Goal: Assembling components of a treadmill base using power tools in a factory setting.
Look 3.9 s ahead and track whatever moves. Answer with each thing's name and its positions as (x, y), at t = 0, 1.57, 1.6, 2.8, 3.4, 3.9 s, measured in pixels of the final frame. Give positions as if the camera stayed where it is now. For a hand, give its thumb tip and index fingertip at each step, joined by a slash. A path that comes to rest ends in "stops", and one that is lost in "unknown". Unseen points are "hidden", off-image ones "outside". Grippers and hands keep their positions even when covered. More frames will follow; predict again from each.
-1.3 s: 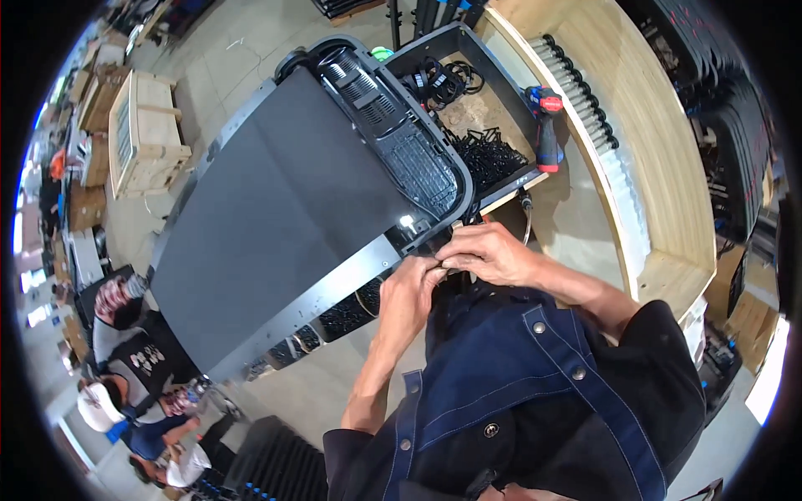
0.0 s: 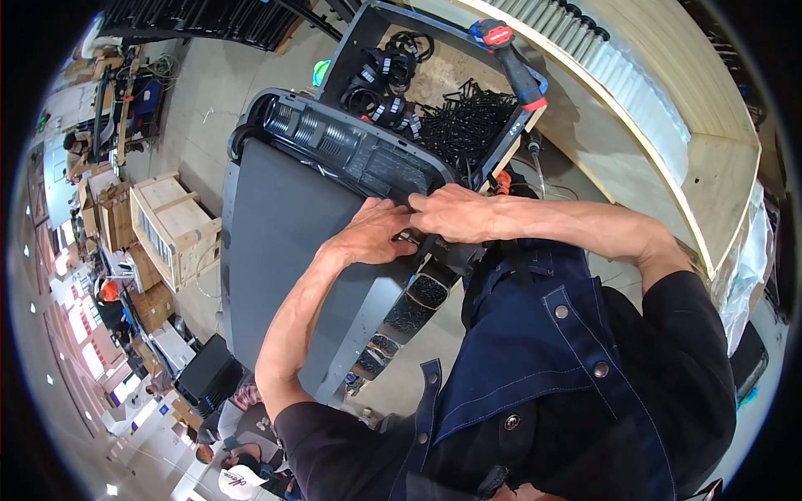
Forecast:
blue and red cordless drill: (504, 50) (539, 154) (537, 154) (499, 122) (529, 82) (519, 59)
left hand: (414, 251)/(412, 233) (415, 251)/(415, 244) (415, 250)/(415, 244) (358, 207)/(348, 191) (346, 295)/(325, 295) (349, 288)/(326, 286)
right hand: (442, 228)/(432, 222) (550, 192)/(531, 169) (549, 189)/(530, 167) (528, 154)/(507, 145) (535, 121)/(520, 99) (515, 80)/(519, 69)

